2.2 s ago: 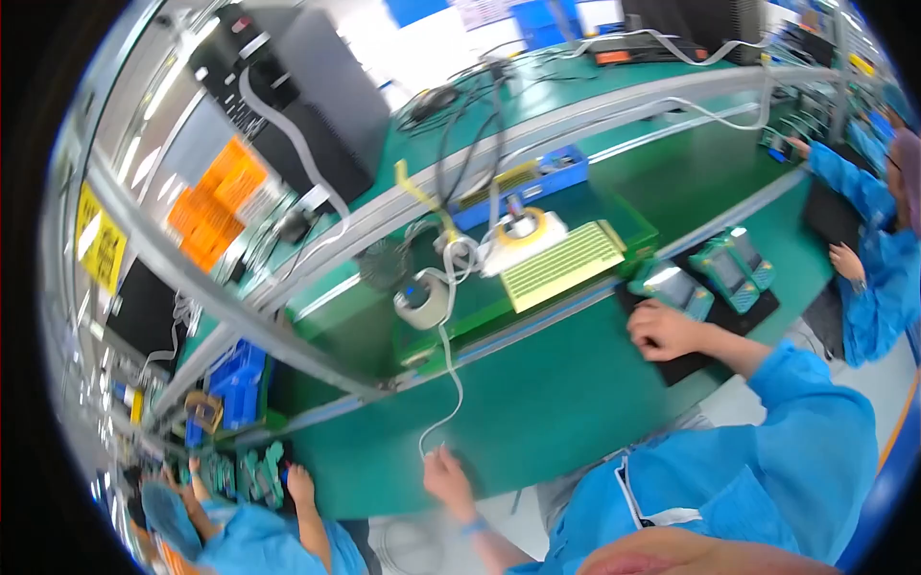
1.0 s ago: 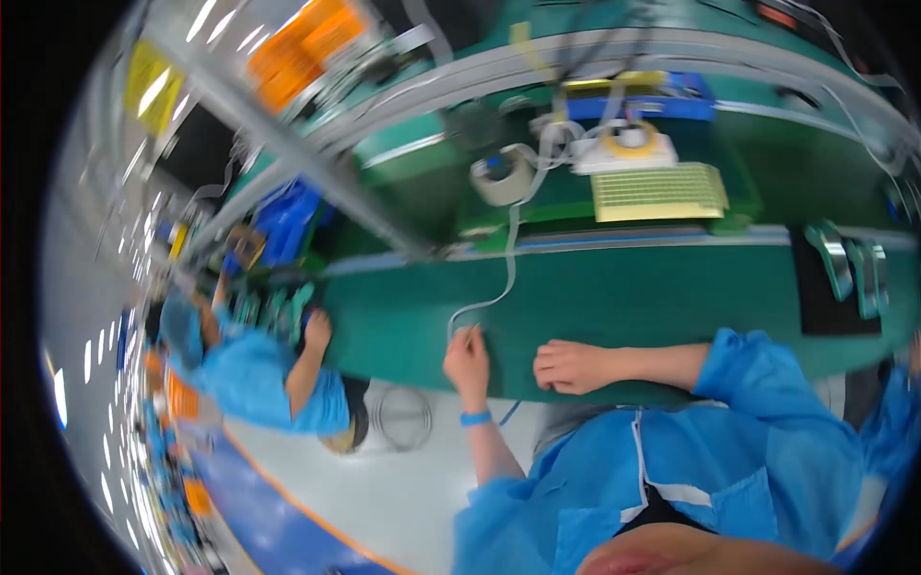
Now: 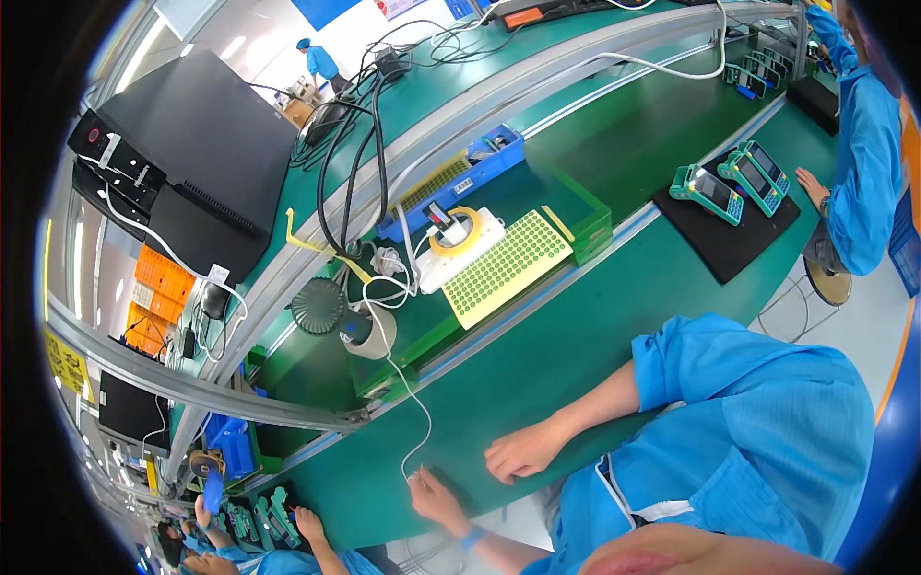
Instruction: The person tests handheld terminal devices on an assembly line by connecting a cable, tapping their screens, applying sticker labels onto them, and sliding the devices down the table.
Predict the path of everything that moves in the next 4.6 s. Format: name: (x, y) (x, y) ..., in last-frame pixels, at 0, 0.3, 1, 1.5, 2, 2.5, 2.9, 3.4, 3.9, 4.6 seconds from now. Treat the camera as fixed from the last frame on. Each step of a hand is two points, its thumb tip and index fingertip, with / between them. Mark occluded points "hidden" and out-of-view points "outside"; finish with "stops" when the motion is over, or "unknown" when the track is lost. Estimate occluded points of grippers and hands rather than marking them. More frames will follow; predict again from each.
white charging cable: (406, 385) (408, 388) (412, 391) (413, 392) (415, 391) (426, 380) (437, 398) (389, 389) (440, 378) (467, 415)
black mat: (278, 520) (278, 520) (278, 520) (278, 520) (278, 520) (278, 520) (278, 520) (395, 482) (491, 437) (524, 425)
green handheld terminal: hidden hidden hidden (289, 509) (289, 509) (289, 509) (289, 509) (418, 458) (526, 398) (566, 372)
green handheld terminal: hidden hidden hidden (273, 516) (273, 516) (273, 516) (273, 516) (379, 491) (497, 443) (522, 411)
green handheld terminal: hidden hidden hidden hidden hidden (322, 496) (322, 496) (343, 484) (443, 450) (479, 439)
left hand: (421, 469)/(422, 474) (422, 469)/(423, 474) (421, 468)/(426, 474) (421, 468)/(426, 477) (422, 467)/(427, 477) (429, 468)/(432, 466) (340, 515)/(350, 509) (319, 484)/(325, 483) (413, 467)/(421, 464) (382, 509)/(384, 496)
right hand: (515, 477)/(516, 481) (516, 478)/(517, 482) (518, 476)/(517, 482) (517, 475)/(519, 481) (517, 473)/(520, 479) (523, 471)/(521, 477) (527, 461)/(524, 470) (518, 452)/(505, 458) (570, 440)/(539, 374) (591, 411)/(569, 350)

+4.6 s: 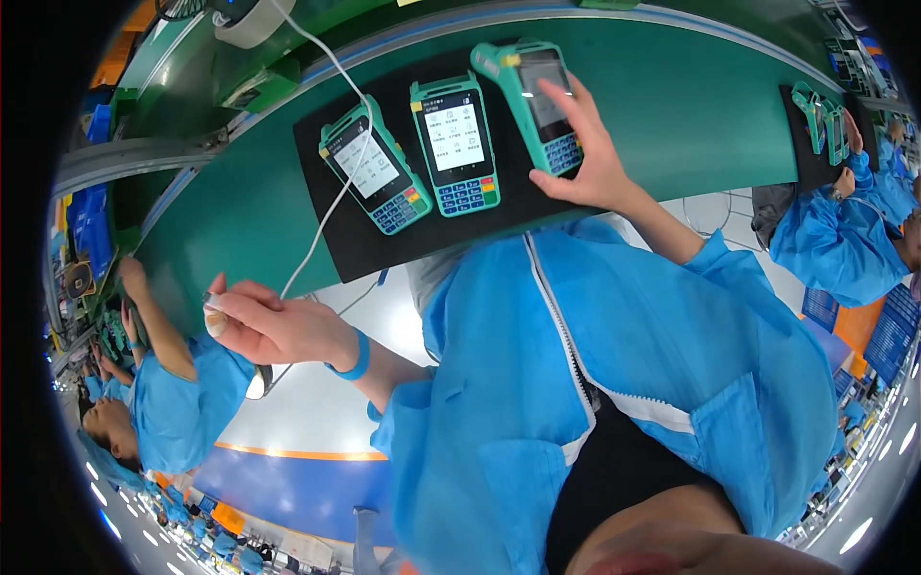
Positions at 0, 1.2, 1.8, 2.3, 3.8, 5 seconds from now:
white charging cable: (366, 129) (326, 88) (324, 84) (317, 97) (352, 93) (313, 90)
green handheld terminal: (538, 106) (529, 107) (531, 110) (561, 104) (544, 101) (544, 101)
green handheld terminal: (455, 144) (455, 144) (455, 144) (455, 144) (462, 146) (475, 136)
left hand: (227, 286)/(230, 261) (506, 140)/(498, 158) (514, 141)/(502, 145) (576, 124)/(557, 125) (265, 312)/(255, 299) (452, 171)/(443, 187)
right hand: (533, 175)/(541, 85) (531, 158)/(527, 89) outside (534, 67)/(535, 61) (481, 214)/(471, 134) (525, 114)/(516, 67)

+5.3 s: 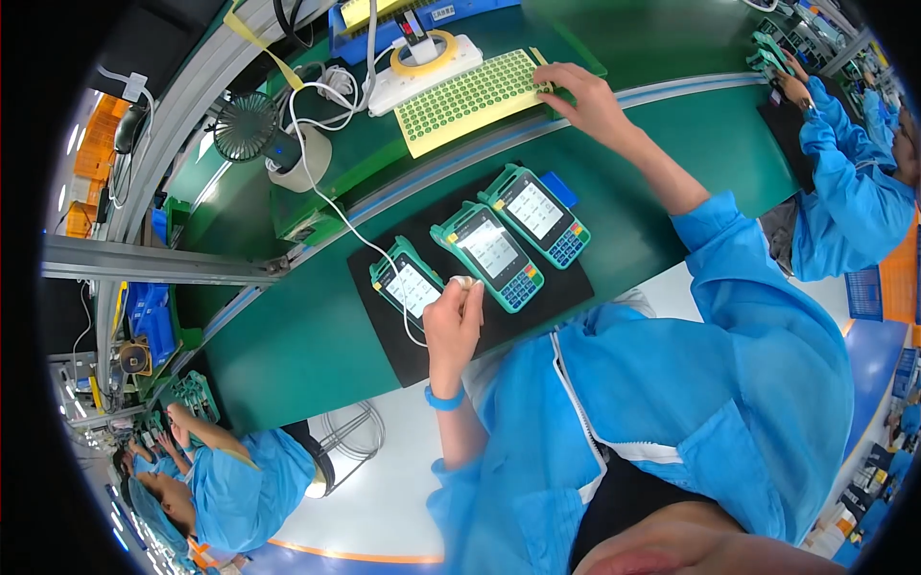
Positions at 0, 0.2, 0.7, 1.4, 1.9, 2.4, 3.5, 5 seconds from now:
white charging cable: (353, 229) (351, 229) (349, 242) (389, 228) (378, 234) (351, 274) (344, 232) (348, 236)
green handheld terminal: (412, 287) (412, 287) (412, 287) (412, 287) (412, 287) (414, 294) (420, 293) (434, 278)
left hand: (479, 287)/(473, 302) (479, 287)/(474, 302) (507, 262)/(496, 270) (492, 289)/(485, 299) (411, 323)/(419, 321) (375, 339)/(377, 338) (419, 320)/(425, 328) (443, 284)/(435, 298)
right hand: (544, 96)/(538, 79) (540, 98)/(537, 87) (489, 202)/(488, 195) (490, 262)/(467, 219) (509, 289)/(478, 240) (454, 338)/(413, 293) (472, 318)/(433, 291) (399, 261)/(397, 254)

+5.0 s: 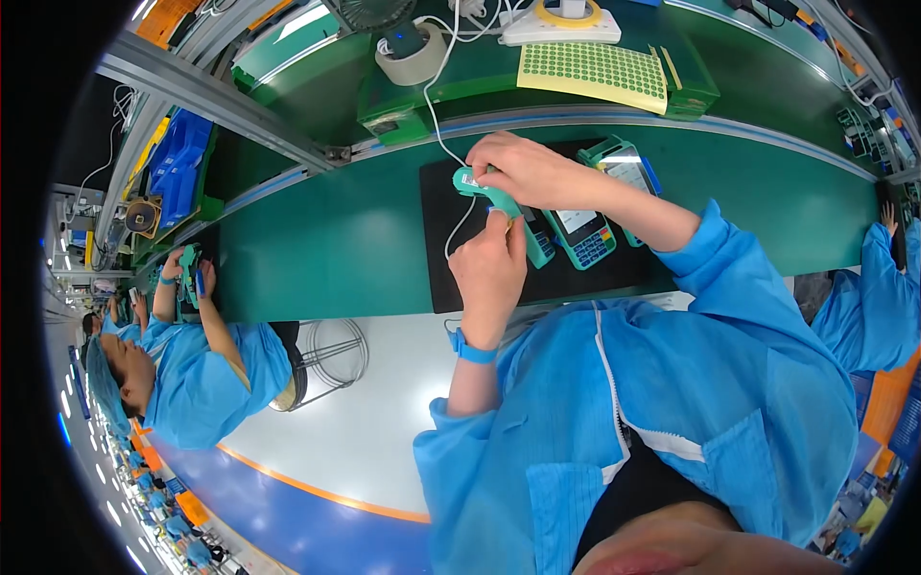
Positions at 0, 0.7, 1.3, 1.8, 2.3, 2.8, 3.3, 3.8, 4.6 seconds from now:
white charging cable: (440, 141) (448, 141) (451, 158) (404, 153) (393, 142) (438, 143) (480, 128) (492, 130) (434, 179)
black mat: (540, 230) (540, 230) (540, 230) (537, 227) (556, 215) (711, 191) (758, 190) (810, 176) (869, 207)
green handheld terminal: (625, 180) (625, 180) (625, 180) (625, 180) (625, 180) (750, 176) (786, 176) (825, 180) hidden
green handheld terminal: (580, 227) (580, 227) (580, 227) (580, 227) (580, 227) (712, 185) (754, 188) (803, 182) hidden
green handheld terminal: (507, 214) (494, 221) (502, 204) (491, 229) (491, 229) (633, 196) (699, 193) (764, 179) hidden
left hand: (518, 221)/(505, 232) (477, 250)/(479, 258) (362, 281)/(367, 276) (409, 251)/(410, 249) (424, 239)/(423, 238) (563, 215)/(567, 216) (609, 207)/(611, 194) (587, 224)/(599, 226) (612, 241)/(616, 235)
right hand: (483, 184)/(482, 177) (513, 260)/(492, 231) (500, 269)/(472, 222) (578, 147)/(584, 98) (609, 115)/(615, 73) (657, 208)/(657, 177) (643, 215)/(636, 180) (715, 187)/(714, 153) (510, 201)/(491, 193)

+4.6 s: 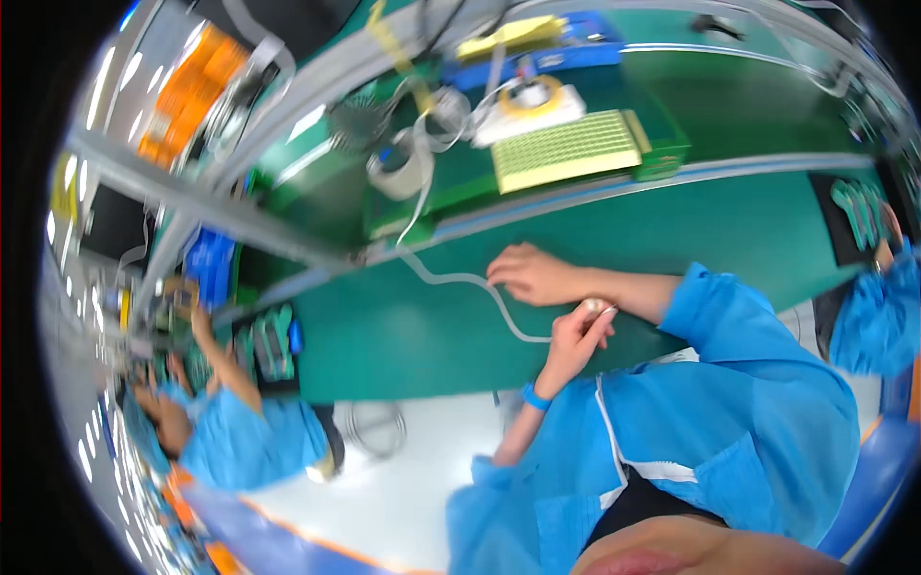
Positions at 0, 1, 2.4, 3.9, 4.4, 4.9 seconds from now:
white charging cable: (439, 279) (450, 267) (449, 267) (455, 256) (316, 293) (323, 286)
black mat: (273, 349) (273, 349) (273, 349) (392, 345) stops
green handheld terminal: (282, 342) (282, 342) (282, 342) (392, 331) (365, 338) (379, 347)
green handheld terminal: (265, 348) (265, 348) (265, 348) (425, 325) (393, 318) (393, 318)
green handheld terminal: (245, 354) (245, 354) (245, 354) (365, 344) (314, 360) (314, 360)
left hand: (610, 315)/(614, 308) (621, 316)/(619, 311) (618, 315)/(620, 308) (337, 356)/(351, 357) (271, 401)/(278, 389) (433, 352)/(445, 360)
right hand: (513, 290)/(495, 285) (517, 286)/(498, 281) (520, 287)/(501, 283) (489, 385)/(464, 315) (463, 384)/(446, 310) (463, 384)/(459, 313)

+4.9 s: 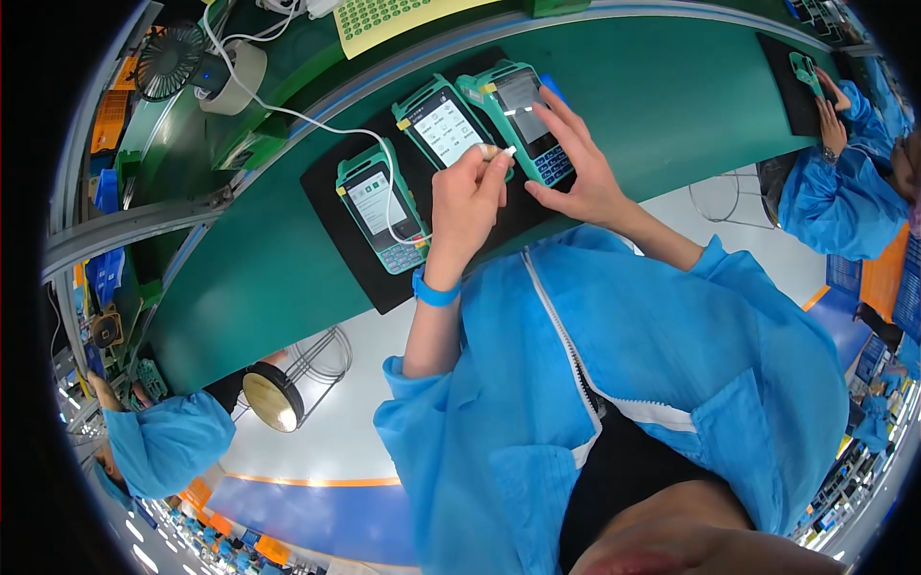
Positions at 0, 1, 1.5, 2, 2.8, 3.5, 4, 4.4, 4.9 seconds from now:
white charging cable: (338, 131) (338, 131) (339, 132) (342, 138) (337, 122) (318, 107) (322, 104) (313, 107) (322, 114)
green handheld terminal: (524, 124) (526, 120) (519, 121) (530, 122) (533, 116) (523, 99) (526, 108) stops
green handheld terminal: (448, 131) (448, 131) (448, 131) (448, 131) (448, 131) (448, 131) (451, 134) (456, 140) (452, 150)
left hand: (502, 156)/(506, 166) (521, 154)/(513, 166) (524, 150)/(514, 159) (544, 141)/(530, 152) (536, 138)/(524, 144) (433, 173)/(438, 179) (421, 187)/(426, 192) (438, 167)/(441, 177) (444, 179)/(443, 194)
right hand: (530, 186)/(534, 108) (426, 34)/(413, 18) (382, 44)/(376, 29) (425, 47)/(422, 40) (510, 96)/(501, 55) (519, 137)/(502, 92) (453, 189)/(439, 128) (466, 192)/(457, 127) (464, 203)/(452, 145)

